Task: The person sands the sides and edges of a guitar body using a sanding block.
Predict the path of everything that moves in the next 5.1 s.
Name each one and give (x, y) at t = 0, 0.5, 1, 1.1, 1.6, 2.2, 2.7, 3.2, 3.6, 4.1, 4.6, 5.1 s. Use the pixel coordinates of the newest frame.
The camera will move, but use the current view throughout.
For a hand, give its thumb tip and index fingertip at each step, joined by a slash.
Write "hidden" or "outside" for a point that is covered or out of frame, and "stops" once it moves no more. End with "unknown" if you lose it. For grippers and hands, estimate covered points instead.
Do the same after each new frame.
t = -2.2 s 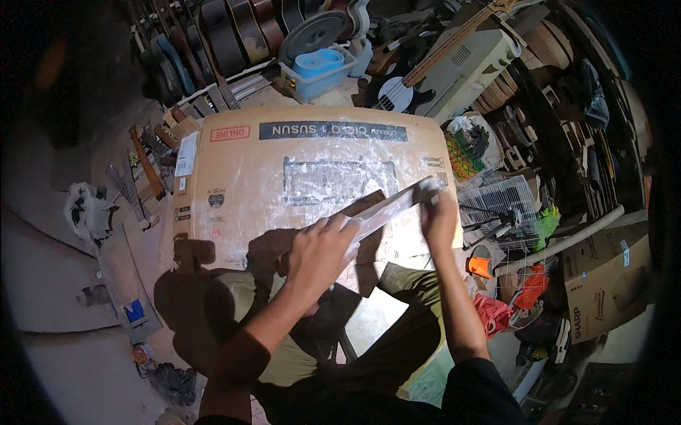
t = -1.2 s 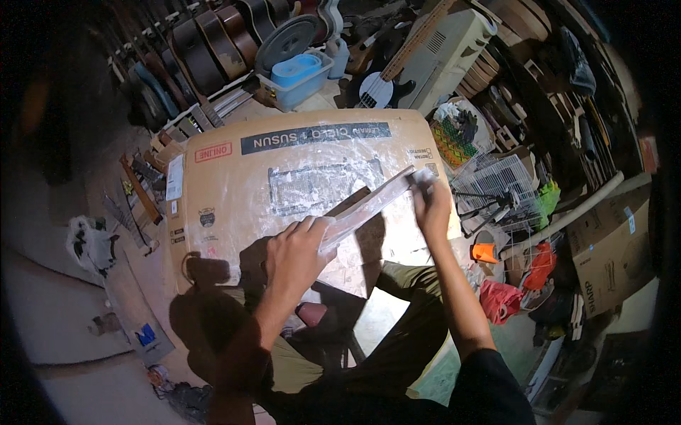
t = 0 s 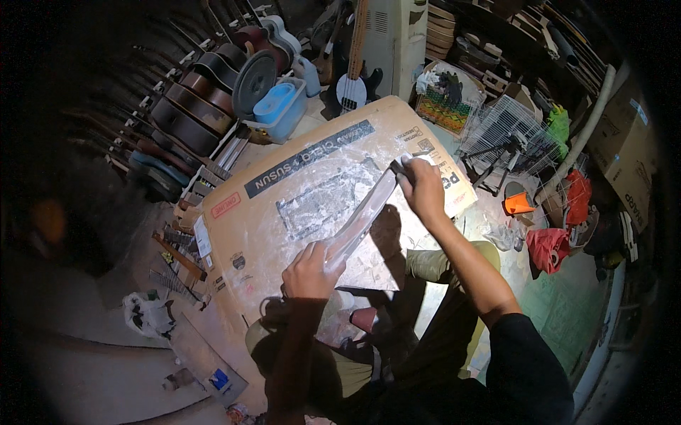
wooden guitar body: (355, 227) (350, 232) (349, 235) (353, 233) (348, 234) (356, 231) (363, 229) (365, 226) (340, 232) (346, 230) (350, 227) (345, 233)
dark sanding block: (402, 170) (400, 174) (381, 198) (408, 166) (388, 183) (407, 161) (365, 251) (412, 202) (383, 237) (377, 244) (364, 251) (381, 227)
piece of sandpaper: (406, 164) (398, 168) (382, 192) (411, 161) (389, 178) (407, 155) (400, 185) (392, 214) (387, 234) (380, 241) (365, 249) (384, 225)
left hand: (339, 265)/(324, 250) (341, 262)/(324, 250) (340, 264)/(325, 250) (343, 264)/(328, 251) (338, 264)/(324, 252) (341, 266)/(325, 255) (343, 264)/(323, 254) (336, 256)/(318, 242) (314, 241)/(312, 222) (330, 236)/(333, 219) (333, 236)/(338, 220) (325, 254)/(309, 232)
right hand: (396, 188)/(396, 178) (400, 184)/(401, 179) (393, 196)/(394, 187) (404, 178)/(406, 169) (395, 190)/(397, 184) (410, 175)/(411, 165) (371, 274)/(352, 231) (403, 205)/(406, 182) (385, 245)/(388, 226) (375, 253)/(380, 236) (364, 256)/(369, 243) (378, 231)/(387, 224)

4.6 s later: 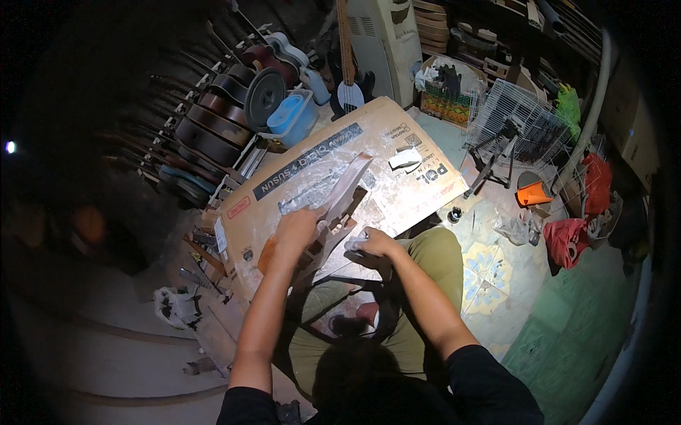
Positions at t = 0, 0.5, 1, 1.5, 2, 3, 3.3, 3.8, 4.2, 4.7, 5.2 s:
wooden guitar body: (331, 220) (321, 225) (316, 227) (325, 228) (337, 232) (343, 237) (342, 235) stops
dark sanding block: (356, 244) (375, 222) (370, 211) (382, 221) stops
piece of sandpaper: (355, 242) (378, 220) (379, 209) (393, 219) (357, 223) (356, 235) (355, 230) (353, 234) (355, 230) stops
left hand: (315, 228)/(320, 214) (304, 243)/(291, 225) (306, 244)/(294, 231) (311, 240)/(310, 230) (326, 252)/(320, 241) (329, 262)/(324, 250) (326, 261)/(322, 248) (331, 260)/(322, 243) stops
right hand: (352, 248)/(361, 237) (371, 226)/(382, 219) (373, 214)/(380, 216) (392, 228)/(393, 216) (365, 243)/(357, 224) (362, 255)/(349, 237) (359, 252)/(348, 234) (357, 255)/(346, 237) (364, 250)/(353, 231) (363, 251)/(351, 227) (361, 250)/(348, 226)

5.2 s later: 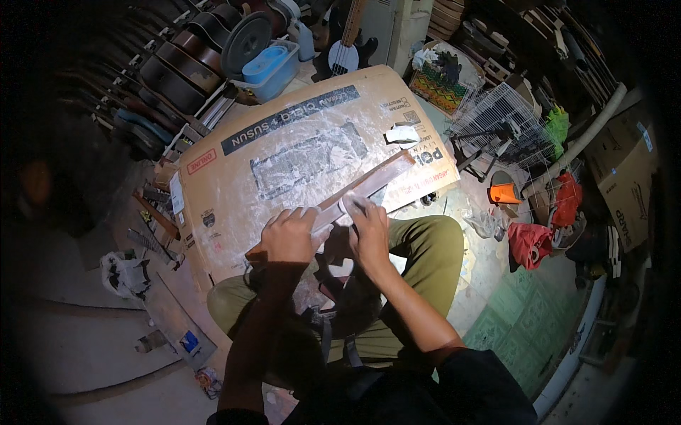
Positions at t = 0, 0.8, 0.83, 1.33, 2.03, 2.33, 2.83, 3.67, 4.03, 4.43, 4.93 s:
wooden guitar body: (335, 208) (333, 208) (335, 208) (332, 206) (335, 208) (334, 210) (334, 206) (330, 202) (330, 203) (323, 199) (324, 201)
piece of sandpaper: (352, 203) (354, 210) (355, 211) (352, 210) (357, 198) (342, 213) (335, 216) (349, 203) (365, 183) (338, 195) (345, 197)
left hand: (326, 234)/(315, 216) (324, 232)/(311, 215) (324, 232)/(312, 215) (320, 232)/(311, 214) (323, 235)/(314, 218) (323, 235)/(313, 219) (322, 233)/(307, 217) (319, 222)/(303, 209) (319, 219)/(302, 203) (309, 212)/(294, 196) (311, 215)/(296, 195)
right hand: (356, 228)/(347, 200) (357, 235)/(349, 205) (357, 232)/(348, 202) (357, 228)/(347, 200) (362, 225)/(350, 198) (349, 233)/(339, 209) (349, 234)/(336, 211) (368, 215)/(355, 193) (369, 212)/(355, 186) (353, 216)/(340, 191) (357, 212)/(348, 191)

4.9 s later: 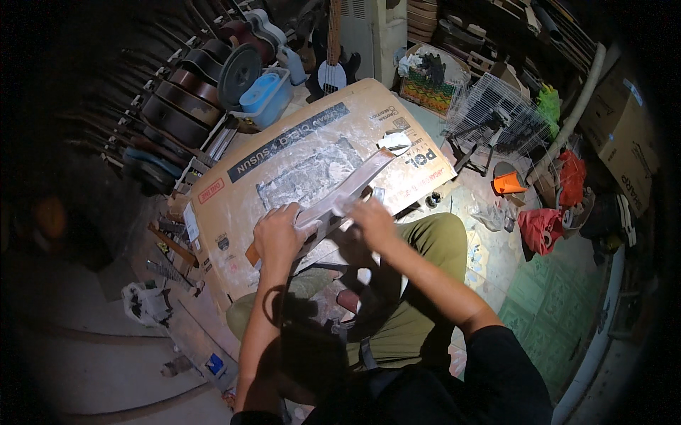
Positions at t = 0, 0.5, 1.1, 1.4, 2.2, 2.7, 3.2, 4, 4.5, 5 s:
wooden guitar body: (325, 211) (330, 207) (328, 214) (331, 215) (335, 221) (337, 218) (335, 217) (335, 208) (330, 203) (331, 204)
dark sanding block: (378, 195) (378, 195) (378, 195) (378, 195) (378, 195) (378, 195) (378, 195) (378, 195) (384, 187) (389, 187)
piece of sandpaper: (345, 206) (366, 180) (344, 203) (353, 198) (350, 210) (395, 169) (371, 184) (397, 179) (380, 193) (377, 195)
left hand: (314, 225)/(298, 209) (315, 225)/(300, 214) (324, 232)/(307, 222) (326, 234)/(311, 225) (337, 240)/(320, 230) (334, 237)/(320, 227) (331, 235)/(315, 226) (321, 226)/(303, 213) (311, 215)/(319, 200) (307, 211)/(324, 197)
right hand: (358, 219)/(346, 200) (366, 197)/(359, 184) (357, 214)/(349, 201) (362, 212)/(349, 197) (365, 221)/(350, 206) (394, 190)/(380, 174) (379, 201)/(365, 186) (404, 179)/(398, 169) (375, 200)/(373, 192) (374, 203)/(370, 194)

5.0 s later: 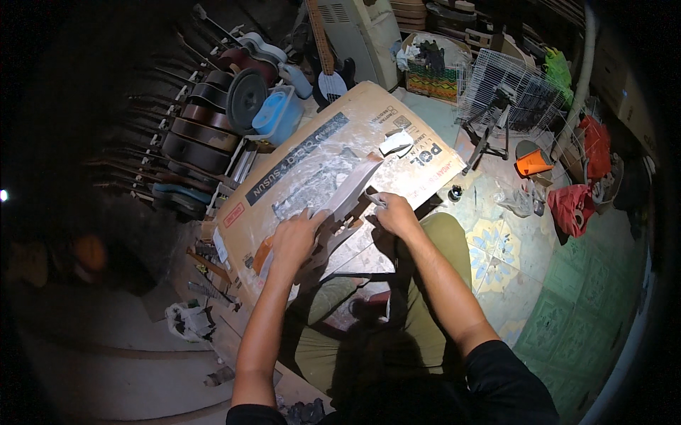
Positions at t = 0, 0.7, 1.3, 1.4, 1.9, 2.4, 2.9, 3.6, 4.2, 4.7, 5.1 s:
dark sanding block: (376, 198) (386, 190) (389, 197) (380, 199) (372, 203) (371, 207) (374, 203) (368, 212) (382, 193) (368, 203) (369, 211)
piece of sandpaper: (381, 202) (394, 201) (384, 178) (376, 185) (369, 201) (367, 206) (372, 201) (366, 209) (372, 211) (362, 213) (367, 207)
left hand: (311, 228)/(326, 212) (306, 246)/(294, 229) (320, 240)/(305, 230) (323, 239)/(307, 228) (335, 245)/(319, 235) (335, 250)/(320, 239) stops
right hand: (379, 211)/(374, 201) (392, 176)/(371, 182) (380, 186)/(376, 178) (373, 192)/(372, 183) (363, 206)/(370, 204) (354, 210)/(369, 212) (354, 209)/(371, 211) (354, 209)/(371, 211) (368, 190)/(378, 196) (360, 206)/(362, 202) (357, 214)/(370, 215)

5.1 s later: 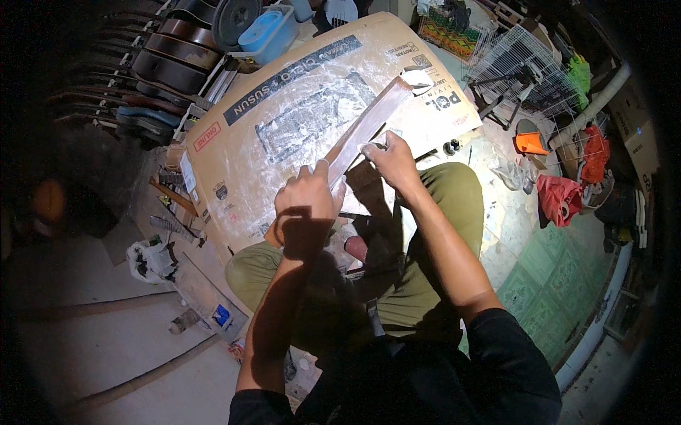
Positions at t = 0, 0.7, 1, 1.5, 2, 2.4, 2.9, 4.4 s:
wooden guitar body: (344, 153) (348, 157) (346, 158) (342, 156) (343, 153) (339, 149) (339, 150) (328, 144)
dark sanding block: (378, 145) (386, 137) (379, 144) (382, 134) (388, 131) (382, 130) (370, 141) (396, 121)
piece of sandpaper: (378, 140) (387, 134) (379, 141) (383, 131) (389, 128) (382, 127) (370, 137) (395, 117)
left hand: (340, 189)/(319, 174) (346, 192)/(325, 178) (344, 192)/(323, 176) (341, 187)/(320, 172) (341, 184)/(318, 171) (337, 179)/(313, 170) (337, 180)/(315, 169) (313, 156)/(316, 133)
right hand: (366, 146)/(378, 150) (364, 146)/(383, 150) (362, 146)/(379, 148) (360, 145)/(378, 146) (368, 137)/(381, 138) (356, 143)/(371, 141) (356, 140)/(374, 142) (390, 112)/(392, 111)

